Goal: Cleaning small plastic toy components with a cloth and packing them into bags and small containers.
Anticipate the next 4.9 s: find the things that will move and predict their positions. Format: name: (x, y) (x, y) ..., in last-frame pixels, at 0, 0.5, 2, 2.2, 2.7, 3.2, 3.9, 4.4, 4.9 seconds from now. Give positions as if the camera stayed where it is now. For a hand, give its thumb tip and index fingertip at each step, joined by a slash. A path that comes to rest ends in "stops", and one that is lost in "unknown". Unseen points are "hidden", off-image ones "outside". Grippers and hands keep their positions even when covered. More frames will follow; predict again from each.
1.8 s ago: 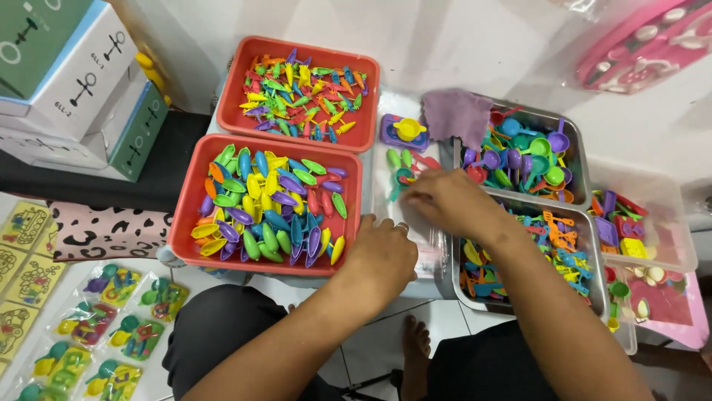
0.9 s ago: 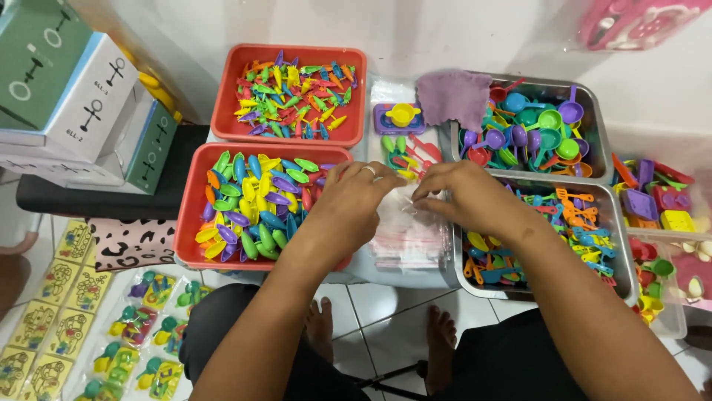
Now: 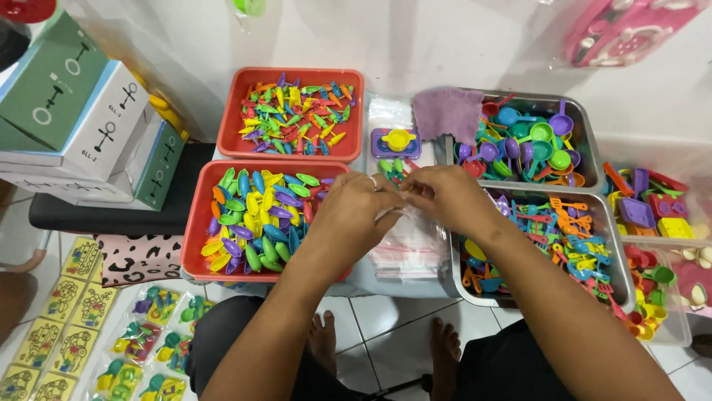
clear plastic zip bag: (407, 226) (318, 212) (381, 178) (384, 186) (410, 180) (408, 182) (387, 185) (387, 186) (395, 195)
purple toy stove: (395, 145) (395, 145) (395, 145) (395, 145) (395, 145) (395, 145) (399, 151) (454, 113) (473, 141)
left hand: (397, 214)/(402, 211) (330, 168)/(345, 168) (368, 151)/(378, 123) (358, 147)/(369, 125) (396, 173)/(404, 161) (385, 168)/(395, 156) (356, 169)/(368, 160) (364, 166)/(377, 159) (392, 172)/(402, 165)
right hand: (408, 204)/(406, 192) (414, 191)/(411, 185) (403, 246)/(391, 198) (407, 255)/(385, 237) (420, 172)/(433, 139) (442, 147)/(459, 118) (423, 171)/(396, 110) (466, 141)/(483, 64) (466, 164)/(459, 148)

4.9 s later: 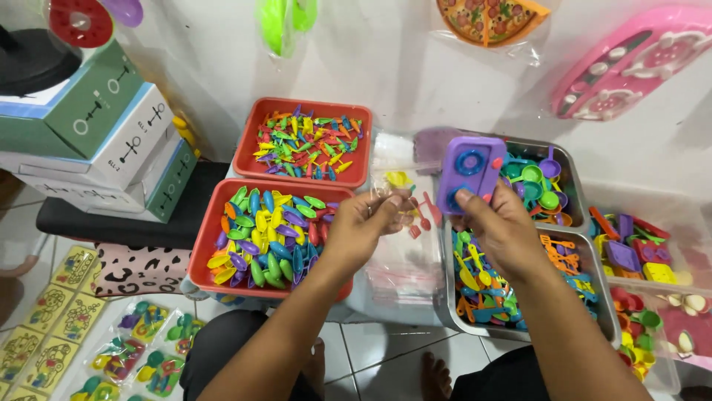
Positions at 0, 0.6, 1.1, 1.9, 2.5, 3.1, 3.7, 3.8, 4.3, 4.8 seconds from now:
clear plastic zip bag: (398, 221) (406, 233) (401, 235) (416, 245) (414, 249) (422, 252) (419, 247) stops
purple toy stove: (471, 176) (447, 198) (475, 199) (472, 184) (455, 191) (456, 206) (449, 212) (449, 212) (453, 209) (447, 216)
left hand: (398, 199)/(406, 194) (415, 212)/(412, 195) (407, 219)/(416, 209) (421, 236)/(426, 222) (422, 237)/(428, 222) (427, 241)/(437, 234) (423, 238)/(432, 234) (423, 235)/(432, 238) (418, 221)/(428, 237) (427, 245)/(432, 237)
right hand: (464, 196)/(458, 181) (420, 234)/(442, 187) (497, 215)/(489, 179) (474, 211)/(484, 175) (464, 216)/(476, 155) (472, 213)/(469, 171) (468, 216)/(465, 182) (467, 215)/(465, 180) (469, 211)/(466, 179) (462, 216)/(459, 191)

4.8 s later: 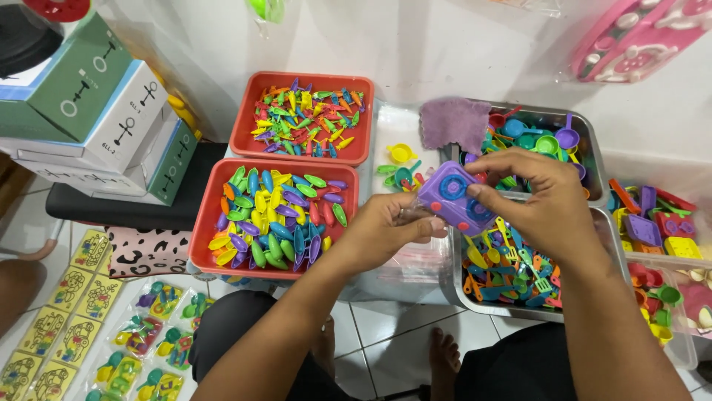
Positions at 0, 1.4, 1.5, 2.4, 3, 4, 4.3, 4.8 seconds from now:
clear plastic zip bag: (428, 228) (429, 222) (429, 220) (430, 202) (433, 200) (476, 163) (468, 168) (448, 174)
purple toy stove: (457, 198) (440, 205) (439, 204) (429, 202) (422, 218) (444, 212) (432, 202) (423, 223)
left hand: (436, 229)/(442, 219) (430, 209)/(437, 197) (430, 208)/(440, 187) (425, 194)/(434, 172) (420, 187)/(434, 176) (438, 206)/(455, 191) (430, 206)/(442, 190) (428, 189)/(439, 174)
right hand: (474, 197)/(472, 169) (428, 237)/(439, 186) (429, 225)/(449, 156) (459, 192)/(455, 179) (445, 226)/(443, 206) (488, 186)/(482, 177) (467, 204)/(468, 194) (434, 238)/(432, 191)

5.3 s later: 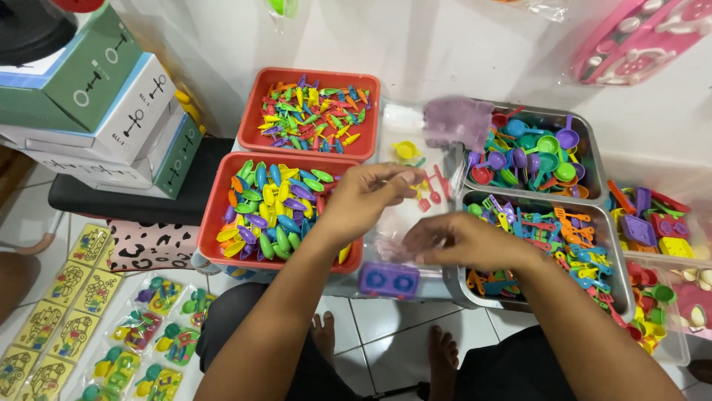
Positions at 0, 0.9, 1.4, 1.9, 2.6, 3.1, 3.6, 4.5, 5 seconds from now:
clear plastic zip bag: (403, 212) (417, 205) (413, 201) (403, 204) (398, 215) (403, 223) (407, 223) (411, 226) (405, 225)
purple toy stove: (388, 280) (405, 276) (397, 273) (396, 277) (391, 281) (391, 285) (395, 286) (396, 292) (392, 292)
red toy cutlery set: (434, 189) (434, 189) (434, 189) (434, 189) (438, 187) (434, 149) (434, 150) (448, 155) (449, 159)
left hand: (408, 177)/(418, 170) (405, 195)/(414, 180) (393, 163)/(408, 163) (403, 178)/(405, 169) (402, 186)/(404, 176) stops
right hand: (422, 259)/(410, 245) (460, 188)/(457, 181) (462, 189)/(458, 181) (459, 167)/(457, 157) (433, 166)/(438, 164) (456, 154)/(450, 129) (452, 158)/(447, 139) (465, 158)/(461, 137) (473, 164)/(477, 134)

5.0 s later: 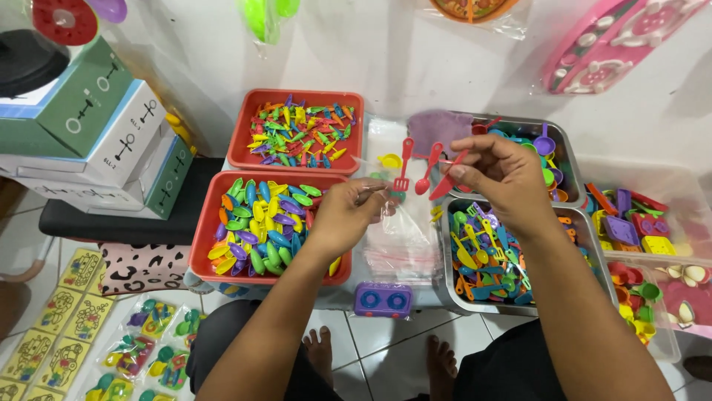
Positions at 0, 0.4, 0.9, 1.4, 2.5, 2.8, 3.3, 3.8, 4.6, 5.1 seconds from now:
red toy cutlery set: (427, 169) (438, 172) (423, 212) (404, 199) (407, 184) (438, 167) (449, 167) (430, 177) (416, 205) (411, 205)
left hand: (384, 195)/(392, 185) (383, 197)/(393, 186) (397, 196)/(409, 194) (387, 194)/(390, 186) (378, 177)/(387, 171) (379, 178)/(390, 168) (416, 213)/(421, 198) (415, 208)/(418, 199) (411, 206)/(414, 191) (410, 204)/(415, 193)
right hand: (451, 173)/(454, 145) (467, 186)/(474, 166) (423, 189)/(433, 187) (435, 228)/(434, 200) (427, 198)/(424, 190) (461, 167)/(462, 166) (475, 166)/(480, 161) (454, 181)/(460, 169) (419, 205)/(421, 166) (418, 208)/(415, 183)

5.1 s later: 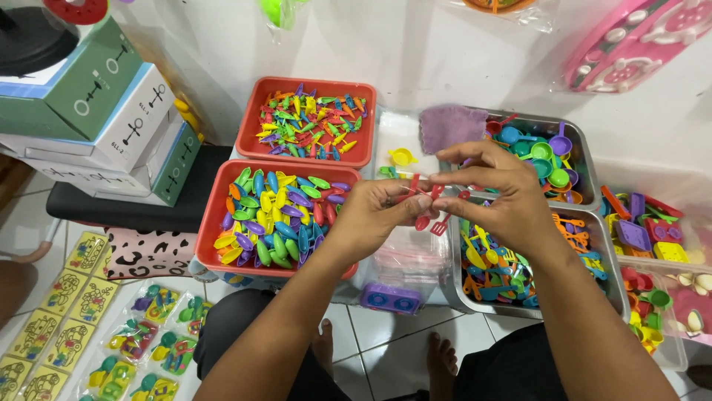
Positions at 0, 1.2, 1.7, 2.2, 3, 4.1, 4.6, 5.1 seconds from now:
clear plastic zip bag: (400, 239) (411, 224) (424, 211) (423, 206) (459, 184) (460, 193) stops
purple toy stove: (390, 299) (397, 288) (406, 278) (405, 276) (422, 262) (434, 246) (433, 225) (430, 226)
red toy cutlery set: (429, 203) (439, 189) (447, 176) (445, 187) (460, 191) (446, 195) (448, 182) (448, 186)
left hand: (426, 201)/(432, 190) (432, 217)/(423, 164) (435, 228)/(446, 211) (435, 229)/(444, 212) (438, 244)/(449, 229) (433, 253)/(442, 224) (430, 245)/(435, 228) (427, 246)/(431, 230)
right hand: (435, 205)/(434, 180) (451, 186)/(456, 177) (470, 181)/(475, 158) (459, 187)/(460, 172) (461, 202)/(455, 179) (472, 197)/(471, 178) (477, 175)/(467, 161) (477, 188)/(473, 166)

